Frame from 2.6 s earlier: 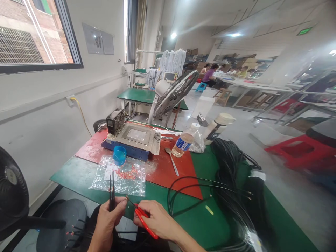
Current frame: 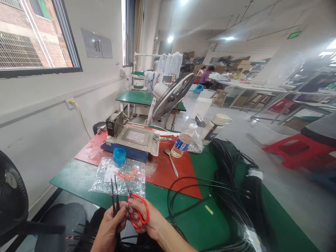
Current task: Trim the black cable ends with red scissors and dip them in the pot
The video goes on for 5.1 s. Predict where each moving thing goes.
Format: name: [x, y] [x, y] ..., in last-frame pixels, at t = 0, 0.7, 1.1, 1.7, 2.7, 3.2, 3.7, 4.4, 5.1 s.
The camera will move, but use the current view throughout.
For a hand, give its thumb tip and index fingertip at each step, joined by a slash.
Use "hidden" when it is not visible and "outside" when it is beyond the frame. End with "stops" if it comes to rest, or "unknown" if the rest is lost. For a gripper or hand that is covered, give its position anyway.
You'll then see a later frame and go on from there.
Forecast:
red-handled scissors: [136, 206] [136, 206] [136, 205] [135, 206] [126, 224] [139, 194] [127, 153] [125, 154] [143, 129]
bunch of black cables: [116, 205] [115, 205] [114, 205] [115, 205] [111, 205] [105, 202] [105, 185] stops
black cable: [127, 207] [126, 206] [126, 205] [126, 205] [120, 205] [136, 198] [130, 182] [128, 181] [151, 164]
left hand: [127, 204]/[128, 211] [128, 204]/[131, 207] [125, 202]/[128, 208] [126, 202]/[128, 210] [123, 203]/[126, 200] [114, 196]/[118, 197] [108, 182]/[112, 181] stops
right hand: [128, 198]/[130, 211] [129, 199]/[130, 212] [130, 198]/[128, 211] [129, 199]/[129, 211] [125, 221]/[121, 217] [127, 189]/[127, 190] [125, 151]/[127, 156] [125, 153]/[126, 157] [141, 129]/[142, 131]

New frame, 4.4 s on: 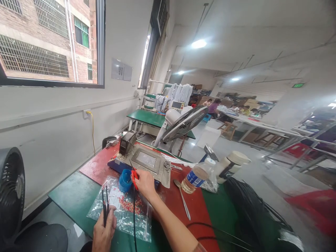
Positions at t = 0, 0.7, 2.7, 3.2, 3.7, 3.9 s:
red-handled scissors: [134, 177] [157, 152] [152, 154] [153, 155] [144, 176] [138, 180]
black cable: [134, 212] [162, 196] [156, 196] [157, 196] [135, 213] [128, 215]
right hand: [134, 176]/[135, 181] [155, 153]/[155, 155] [152, 155]/[152, 158] [151, 155]/[151, 157] [139, 173]/[138, 173] [136, 177]/[136, 182]

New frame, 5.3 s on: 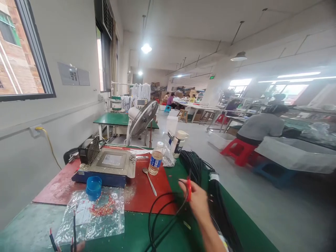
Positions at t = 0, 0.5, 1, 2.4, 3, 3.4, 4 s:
red-handled scissors: [189, 188] [137, 224] [122, 225] [117, 249] [118, 242] [119, 227] [115, 246]
bunch of black cables: hidden hidden outside [77, 249] [82, 238] [83, 243] outside
black cable: [177, 213] [171, 201] stops
black cable: hidden hidden outside [96, 235] [99, 228] [101, 233] [96, 240]
right hand: [178, 182]/[179, 183] [123, 225]/[121, 223] [104, 232]/[110, 231] outside/[123, 248] [107, 247]/[126, 242] [108, 226]/[114, 240] [105, 248]/[113, 238]

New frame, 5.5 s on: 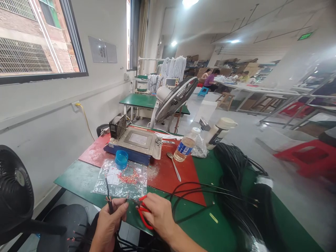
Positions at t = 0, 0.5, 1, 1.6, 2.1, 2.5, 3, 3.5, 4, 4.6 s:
red-handled scissors: [144, 212] [141, 197] [138, 199] stops
bunch of black cables: [110, 205] [116, 208] [117, 210] [115, 208] [114, 208] [116, 208] [116, 209] [117, 210] stops
left hand: [128, 201]/[126, 201] [131, 205]/[133, 205] [132, 207]/[136, 208] [128, 204]/[131, 202] [129, 203]/[129, 200] [129, 204]/[132, 203] [129, 206]/[132, 205] [128, 207]/[131, 202] [129, 208]/[132, 205] [130, 209]/[131, 205]
right hand: [140, 202]/[146, 210] [132, 197]/[131, 199] [131, 198]/[128, 199] [132, 201]/[128, 197] [128, 202]/[128, 198] [135, 192]/[130, 199] [132, 197]/[129, 198] [133, 197]/[129, 198] [133, 200]/[129, 200] [133, 198]/[129, 201]

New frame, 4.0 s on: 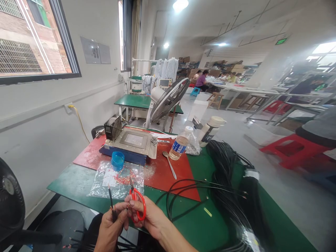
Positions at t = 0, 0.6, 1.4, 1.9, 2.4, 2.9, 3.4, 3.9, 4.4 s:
red-handled scissors: [137, 201] [137, 201] [139, 200] [135, 202] [134, 202] [135, 201] [136, 201] [123, 223] [121, 228]
bunch of black cables: [114, 213] [114, 215] [110, 211] [110, 213] [110, 213] [113, 214] [109, 211] [105, 212] [104, 212]
black cable: [128, 205] [129, 206] [125, 203] [126, 206] [126, 205] [127, 207] [123, 203] [116, 204] [114, 210]
left hand: [126, 209]/[130, 207] [127, 210]/[129, 206] [123, 206]/[125, 202] [126, 209]/[127, 205] [125, 209]/[127, 205] [127, 210]/[130, 207] [122, 206]/[124, 201] [118, 203]/[118, 203] [111, 197]/[116, 205]
right hand: [130, 201]/[126, 201] [130, 199]/[126, 203] [128, 199]/[129, 198] [125, 201]/[126, 203] [127, 200]/[125, 201] [126, 199]/[126, 201] [126, 202]/[127, 200] [122, 223]/[118, 218] [119, 228]/[120, 229]

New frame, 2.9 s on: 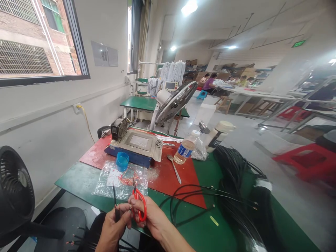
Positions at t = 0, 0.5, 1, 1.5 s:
red-handled scissors: [139, 202] [140, 202] [127, 222] [125, 228]
bunch of black cables: [117, 213] [113, 209] [110, 210] [109, 211]
black cable: [131, 207] [127, 203] [121, 203] [119, 209]
left hand: [131, 210]/[134, 208] [127, 205]/[128, 202] [122, 203]/[122, 203] [116, 197]/[120, 204]
right hand: [131, 199]/[130, 202] [130, 202]/[131, 201] [126, 222]/[122, 218] [123, 227]/[124, 228]

